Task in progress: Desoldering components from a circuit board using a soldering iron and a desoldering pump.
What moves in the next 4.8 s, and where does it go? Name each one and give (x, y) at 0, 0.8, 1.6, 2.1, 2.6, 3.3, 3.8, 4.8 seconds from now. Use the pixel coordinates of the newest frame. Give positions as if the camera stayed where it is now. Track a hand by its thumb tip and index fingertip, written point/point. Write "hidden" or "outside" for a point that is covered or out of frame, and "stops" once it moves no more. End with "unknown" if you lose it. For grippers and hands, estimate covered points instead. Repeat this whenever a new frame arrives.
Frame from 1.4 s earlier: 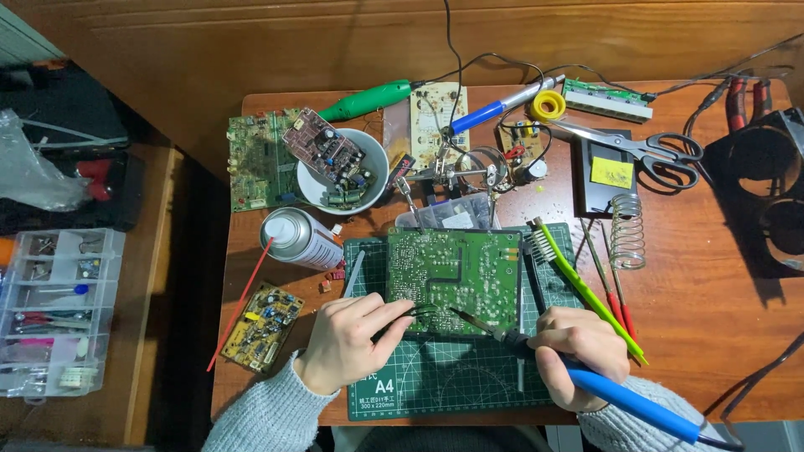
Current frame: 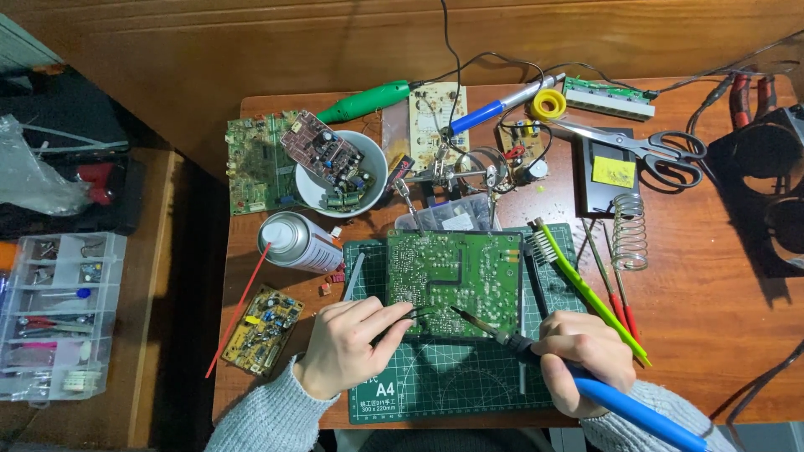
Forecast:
blue-handled soldering iron: (579, 380) (552, 379) (554, 380) (555, 381) (553, 380) (552, 378) (554, 378) (563, 382)
right hand: (544, 352)/(536, 353) (510, 352)/(509, 356) (518, 349)/(516, 358) (517, 352)/(516, 360) (514, 352)/(513, 358) (514, 354)/(512, 359) (516, 352)/(515, 360) (523, 355)/(520, 358)

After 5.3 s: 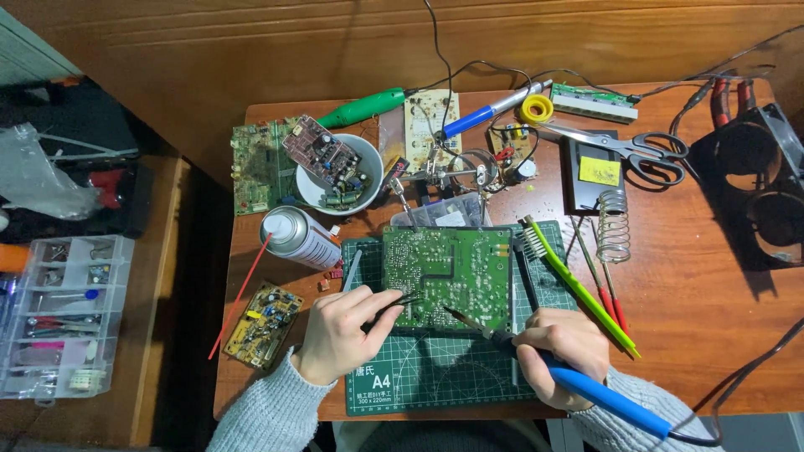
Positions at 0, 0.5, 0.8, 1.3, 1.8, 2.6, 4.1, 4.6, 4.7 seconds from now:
blue-handled soldering iron: (558, 373) (566, 369) (560, 377) (548, 375) stops
left hand: (402, 307)/(401, 293) (393, 301)/(394, 290) (385, 299)/(389, 287) (392, 302)/(395, 290) stops

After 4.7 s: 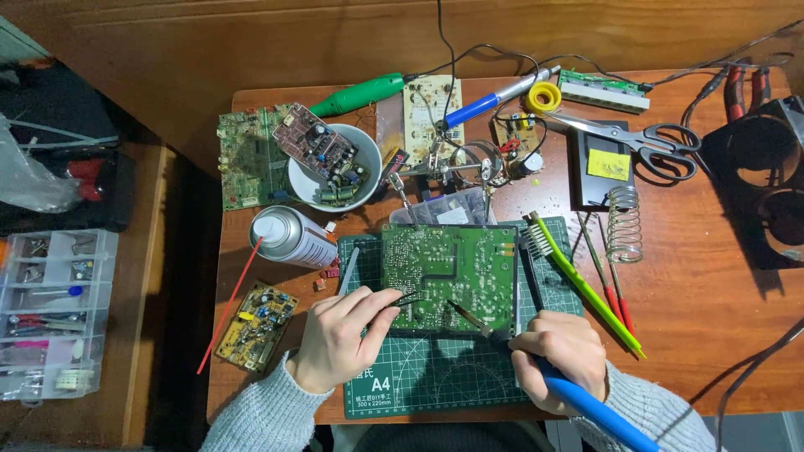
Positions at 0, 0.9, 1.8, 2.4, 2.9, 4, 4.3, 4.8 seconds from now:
blue-handled soldering iron: (553, 379) (557, 380) (562, 400) (550, 413) (560, 414) (577, 419) stops
black tweezers: (401, 300) (401, 302) (394, 327) (386, 321) (396, 334) (448, 356) (455, 356) (458, 355)
left hand: (396, 307)/(400, 295) (395, 309)/(401, 296) (381, 331)/(392, 310) (384, 330)/(366, 332) (404, 348)/(380, 334) (429, 360)/(445, 348) (429, 359)/(455, 346) (422, 362)/(454, 349)
right hand: (516, 351)/(514, 357) (528, 353)/(520, 357) (528, 367)/(522, 372) (523, 386)/(514, 385) (540, 389)/(530, 387) (564, 396)/(547, 386) stops

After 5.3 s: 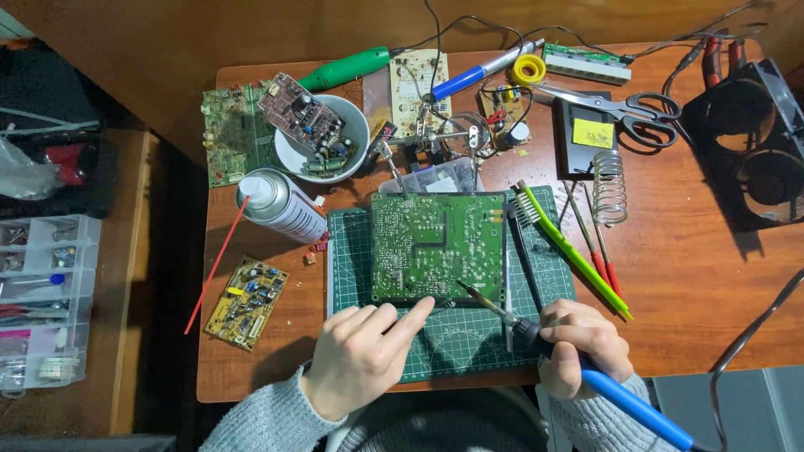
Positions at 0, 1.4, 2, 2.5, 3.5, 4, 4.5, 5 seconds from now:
blue-handled soldering iron: (575, 367) (558, 330) (562, 326) (568, 328) (567, 303) stops
left hand: (410, 318)/(431, 302) (413, 286)/(425, 268) stops
right hand: (561, 339)/(546, 336) (542, 305)/(538, 324) (548, 312)/(540, 321) (550, 302)/(544, 314) (547, 280)/(542, 282) stops

